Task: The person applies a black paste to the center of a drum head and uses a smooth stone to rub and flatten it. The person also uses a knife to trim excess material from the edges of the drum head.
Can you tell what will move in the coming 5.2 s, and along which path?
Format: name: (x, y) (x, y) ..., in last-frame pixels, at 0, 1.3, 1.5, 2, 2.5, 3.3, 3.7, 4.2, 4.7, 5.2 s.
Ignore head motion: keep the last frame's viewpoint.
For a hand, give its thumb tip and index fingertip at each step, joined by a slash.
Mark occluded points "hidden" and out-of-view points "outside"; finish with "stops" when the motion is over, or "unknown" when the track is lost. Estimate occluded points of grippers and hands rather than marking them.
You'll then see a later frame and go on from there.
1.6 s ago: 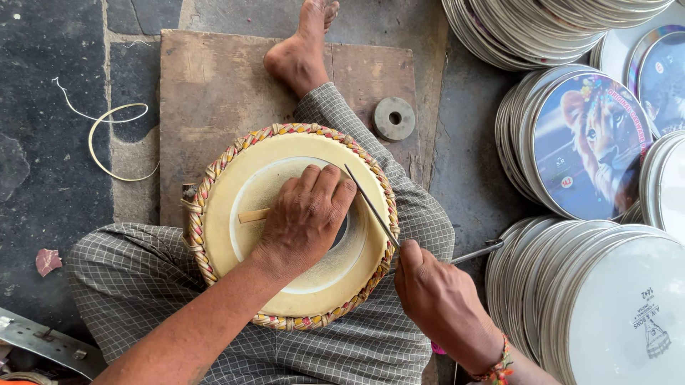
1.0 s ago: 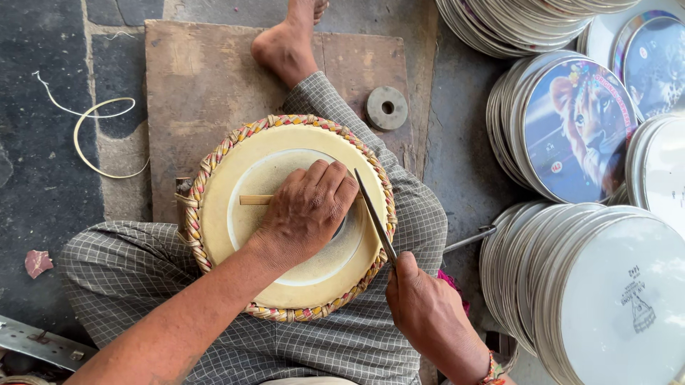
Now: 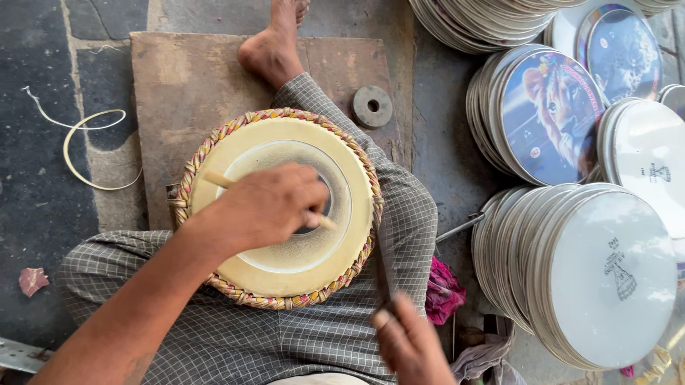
drum with cream head, black center and braided rim: (279, 209) (307, 220) (302, 212) (305, 204) (300, 209) (291, 202) (294, 203) (302, 199) (304, 204) (300, 207)
long knife with wooden handle: (386, 299) (441, 206) (443, 195) (411, 233) (409, 264) (471, 246) (477, 245) (416, 187) (408, 165) (409, 168)
thin flat bamboo strip: (270, 200) (190, 247) (191, 254) (206, 250) (237, 333) (507, 198) (465, 156) stops
left hand: (320, 223)/(312, 206) (209, 214)/(201, 214) (209, 225)/(195, 229) (224, 237)/(204, 245) (248, 332)/(256, 321) (331, 288)/(300, 210) (334, 285)/(306, 215) (305, 183)/(208, 127) (304, 201)/(227, 124) (301, 202)/(247, 112)
right hand: (375, 320)/(377, 306) (405, 230)/(414, 231) (407, 214)/(416, 217) (379, 248)/(389, 246) (369, 290)/(385, 277) (459, 248)/(456, 256) (478, 240)/(474, 236) (357, 156)/(355, 136) (342, 148)/(327, 129) (338, 155)/(325, 138)

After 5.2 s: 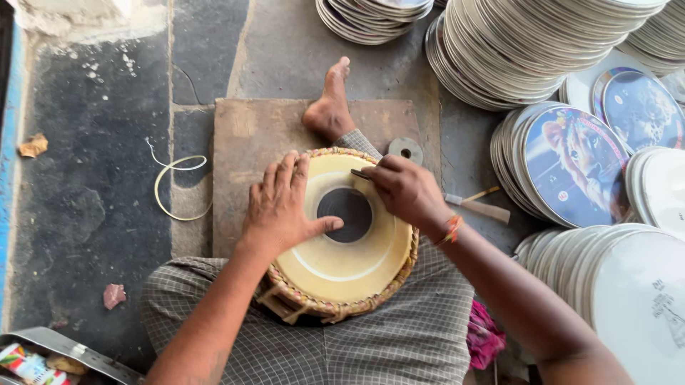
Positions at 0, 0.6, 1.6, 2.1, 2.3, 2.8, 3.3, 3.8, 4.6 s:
long knife with wooden handle: (431, 194) (430, 212) (438, 206) (435, 220) (434, 222) (437, 220) (441, 228) (443, 234) (438, 233)
left hand: (340, 227)/(300, 153) (345, 217)/(334, 135) (354, 215)/(299, 152) (356, 217)/(311, 146) (359, 218)/(323, 140) (358, 223)/(335, 143) (355, 223)/(337, 144) (352, 217)/(296, 151) (351, 220)/(302, 149)
right hand: (371, 185)/(361, 171) (371, 199)/(363, 183) (383, 181)/(374, 169) (376, 198)/(366, 185) (375, 202)/(368, 186) (381, 197)/(367, 183) (389, 195)/(386, 186) (385, 204)/(380, 196) (377, 206)/(375, 195)

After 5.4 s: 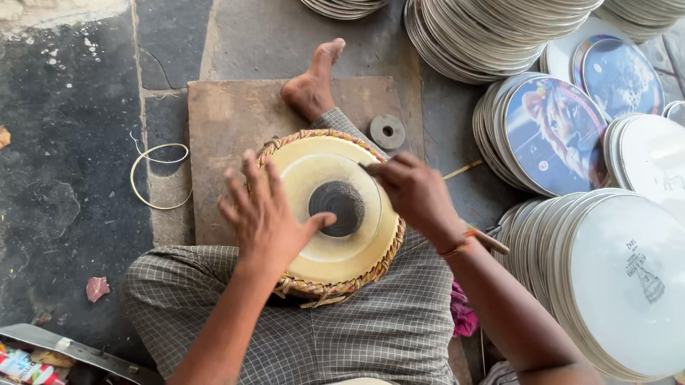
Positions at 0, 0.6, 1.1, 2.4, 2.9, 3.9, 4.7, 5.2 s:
drum with cream head, black center and braided rim: (326, 214) (325, 215) (328, 218) (331, 221) (328, 216) (338, 222) (340, 225) (341, 231)
long knife with wooden handle: (433, 207) (422, 224) (426, 217) (430, 224) (431, 239) (431, 239) (435, 217) (439, 215)
left hand: (331, 219)/(263, 158) (332, 223)/(268, 164) (331, 225)/(279, 158) (332, 225)/(304, 148) (328, 221)/(306, 144) (326, 239)/(260, 175) (326, 239)/(269, 169) (328, 244)/(280, 162)
right hand: (375, 181)/(370, 169) (365, 202)/(357, 186) (363, 188)/(358, 184) (371, 195)/(365, 186) (374, 207)/(371, 200) (372, 215)/(363, 200) (380, 189)/(372, 175) (378, 192)/(368, 184)

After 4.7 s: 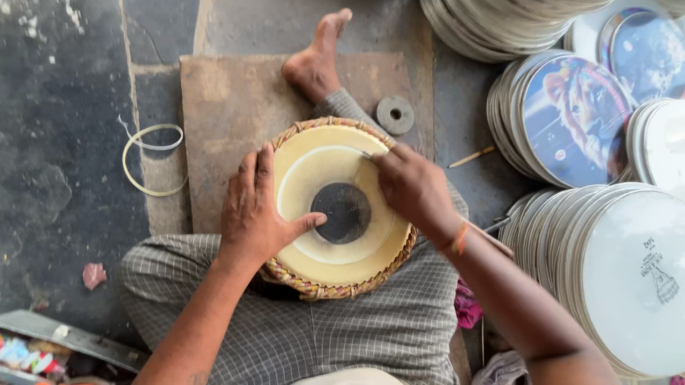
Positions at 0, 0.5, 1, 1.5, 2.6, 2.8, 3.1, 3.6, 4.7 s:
long knife with wooden handle: (437, 203) (440, 202) (440, 197) (426, 225) (440, 197) (439, 195) (442, 192) (439, 211) (451, 203)
left hand: (322, 222)/(263, 146) (323, 227)/(275, 139) (326, 220)/(258, 157) (330, 223)/(264, 157) (333, 220)/(282, 143) (334, 221)/(286, 141) (334, 222)/(288, 141) (337, 220)/(295, 137) (333, 218)/(290, 135)
right hand: (380, 171)/(372, 156) (378, 174)/(368, 166) (380, 166)/(368, 150) (360, 205)/(349, 184) (378, 176)/(363, 156) (369, 182)/(363, 171) (375, 178)/(358, 162) (375, 207)/(351, 183) (384, 178)/(372, 163)

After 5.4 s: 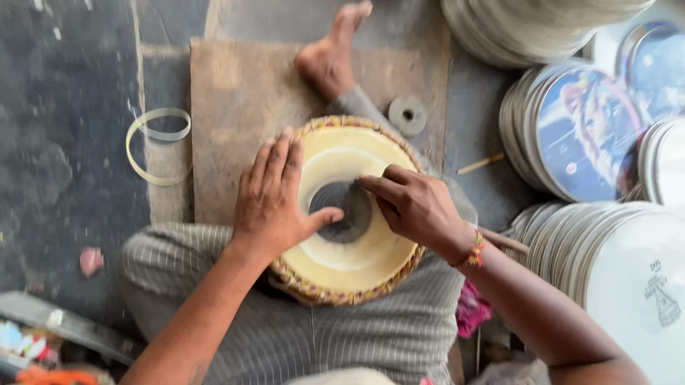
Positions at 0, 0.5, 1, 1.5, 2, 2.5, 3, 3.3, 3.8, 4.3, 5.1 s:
long knife with wooden handle: (442, 214) (435, 233) (445, 206) (445, 224) (438, 235) (441, 218) (441, 195) (443, 195) (434, 202) (433, 221) (438, 203)
left hand: (337, 217)/(293, 139) (339, 213)/(300, 130) (337, 218)/(304, 132) (336, 216)/(308, 131) (338, 217)/(316, 127) (338, 216)/(318, 126) (339, 222)/(325, 129) (337, 221)/(326, 128) (328, 205)/(264, 145) (330, 211)/(268, 142) (333, 208)/(283, 131)
right hand: (379, 199)/(362, 181) (374, 204)/(361, 181) (384, 168)/(373, 156) (380, 194)/(365, 180) (372, 205)/(359, 184) (381, 196)/(367, 176) (377, 171)/(365, 157) (374, 170)/(362, 155) (373, 171)/(360, 156) (368, 195)/(354, 173) (373, 180)/(358, 165)

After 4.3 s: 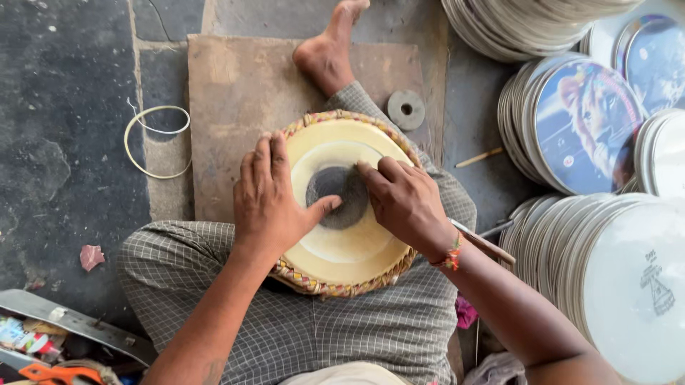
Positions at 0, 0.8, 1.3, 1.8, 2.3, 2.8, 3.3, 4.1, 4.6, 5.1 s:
long knife with wooden handle: (435, 212) (439, 195) (448, 183) (439, 194) (439, 202) (439, 204) (444, 195) (441, 203) stops
left hand: (333, 203)/(274, 134) (336, 200)/(288, 123) (338, 206)/(297, 124) (340, 202)/(310, 114) (338, 202)/(321, 113) (341, 196)/(335, 109) (333, 195)/(275, 124) (337, 196)/(294, 119) (341, 195)/(309, 115) (342, 189)/(315, 106)
right hand: (372, 187)/(358, 165) (376, 172)/(361, 157) (379, 160)/(367, 148) (371, 175)/(358, 161) (376, 187)/(357, 163) (374, 186)/(356, 162) (383, 165)/(369, 149) (374, 176)/(361, 164) (375, 186)/(361, 165) (374, 183)/(364, 162)

